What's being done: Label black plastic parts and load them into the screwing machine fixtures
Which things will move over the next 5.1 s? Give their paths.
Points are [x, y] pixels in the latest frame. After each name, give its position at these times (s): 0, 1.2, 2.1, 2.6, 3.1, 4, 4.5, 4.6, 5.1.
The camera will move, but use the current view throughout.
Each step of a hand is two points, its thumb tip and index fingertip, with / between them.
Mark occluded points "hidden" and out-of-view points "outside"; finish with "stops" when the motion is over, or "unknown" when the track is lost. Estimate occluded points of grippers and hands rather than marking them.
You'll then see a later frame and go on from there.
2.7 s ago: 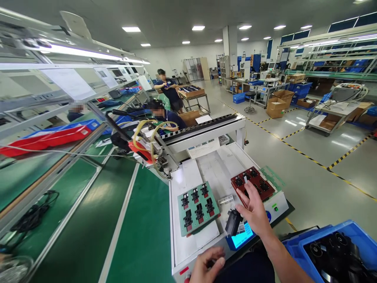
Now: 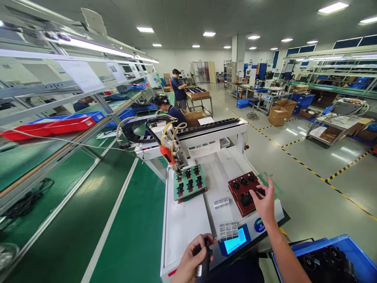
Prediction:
black plastic part: [202, 263] [201, 241] [204, 245] [194, 265] [215, 242] hidden hidden hidden hidden
black plastic part: [246, 199] [212, 230] [216, 230] [203, 238] [224, 238] hidden hidden hidden hidden
black plastic part: [261, 191] [261, 191] [261, 191] [264, 193] [234, 221] [211, 232] [210, 233] [210, 233] [221, 232]
small white label: hidden hidden hidden hidden [244, 193] [212, 243] [211, 244] [212, 243] [225, 240]
left hand: [207, 247]/[207, 249] [214, 241]/[206, 225] [215, 244]/[211, 229] [186, 255]/[197, 228] [222, 245]/[224, 227] [213, 241]/[207, 223] [210, 242]/[205, 224] [210, 242]/[205, 225] [216, 239]/[213, 224]
right hand: [252, 191]/[265, 178] [215, 232]/[223, 206] [214, 243]/[223, 208] [262, 190]/[268, 182] [242, 206]/[245, 193] [214, 235]/[217, 246] [215, 239]/[215, 247] [216, 241]/[215, 244] [223, 245]/[227, 235]

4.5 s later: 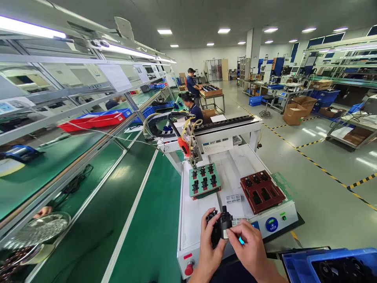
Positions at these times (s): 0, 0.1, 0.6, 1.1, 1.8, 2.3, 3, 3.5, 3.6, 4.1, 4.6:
black plastic part: [226, 223] [226, 223] [238, 225] [226, 213] [227, 217] [227, 219] [229, 220] [229, 222] stops
small white label: [226, 233] [227, 233] [239, 232] [236, 234] hidden hidden [228, 232] stops
left hand: [224, 232]/[220, 215] [225, 232]/[220, 216] [230, 230]/[228, 216] [225, 221]/[218, 210] [226, 225]/[220, 213] [222, 231]/[221, 215] [229, 230]/[222, 216] [230, 232]/[222, 217] stops
right hand: [230, 230]/[230, 237] [231, 231]/[230, 234] [237, 237]/[241, 228] [242, 242]/[237, 239] [225, 244]/[222, 248] [225, 246]/[226, 250] [232, 224]/[236, 237] [232, 228]/[235, 240] [232, 228]/[236, 240] [234, 228]/[238, 241] [233, 231]/[234, 237]

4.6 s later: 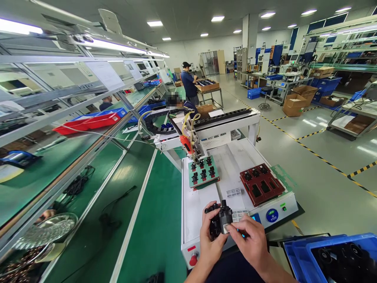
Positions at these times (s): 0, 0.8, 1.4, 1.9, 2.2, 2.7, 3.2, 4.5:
black plastic part: [226, 218] [301, 250] hidden hidden hidden hidden hidden hidden
sheet of labels: [240, 216] [240, 216] [242, 219] [243, 220] [240, 209] [238, 201] [241, 197] [245, 190]
left hand: [228, 227]/[220, 212] [289, 280]/[313, 260] [244, 217]/[245, 214] [238, 214]/[241, 211] [239, 205]/[241, 203] [237, 197]/[237, 191] [236, 191]/[236, 194] [239, 187]/[236, 196]
right hand: [231, 225]/[233, 230] [303, 253]/[284, 247] outside [257, 217]/[256, 211] [245, 206]/[242, 201] [245, 199]/[244, 202] [248, 194]/[246, 198] [251, 193]/[255, 180]

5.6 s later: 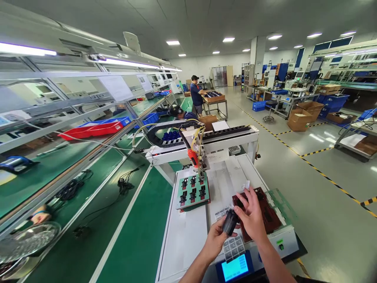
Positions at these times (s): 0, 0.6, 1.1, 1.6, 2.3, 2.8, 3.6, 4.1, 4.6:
black plastic part: [230, 222] [231, 228] [231, 228] [232, 226] [220, 235] [219, 232] [218, 236] [219, 240] [209, 256]
black plastic part: [250, 199] [250, 199] [250, 199] [250, 199] [240, 204] [230, 228] [229, 227] [231, 230] [224, 234]
left hand: [229, 230]/[233, 216] [235, 240]/[230, 217] [236, 241]/[231, 218] [233, 242]/[232, 222] [227, 228]/[225, 225] [233, 243]/[226, 217] [230, 242]/[227, 220] [230, 243]/[229, 224] [201, 242]/[217, 223]
right hand: [238, 205]/[249, 186] [238, 229]/[247, 203] [237, 231]/[247, 202] [232, 236]/[246, 207] [246, 196]/[259, 182] [242, 218]/[248, 201] [232, 234]/[241, 209] [230, 241]/[239, 212] [260, 194]/[265, 188]

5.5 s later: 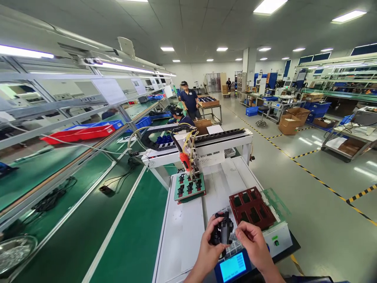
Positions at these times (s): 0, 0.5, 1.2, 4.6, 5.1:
right hand: [236, 228]/[238, 239] [230, 233]/[232, 245] [230, 240]/[233, 238] unknown

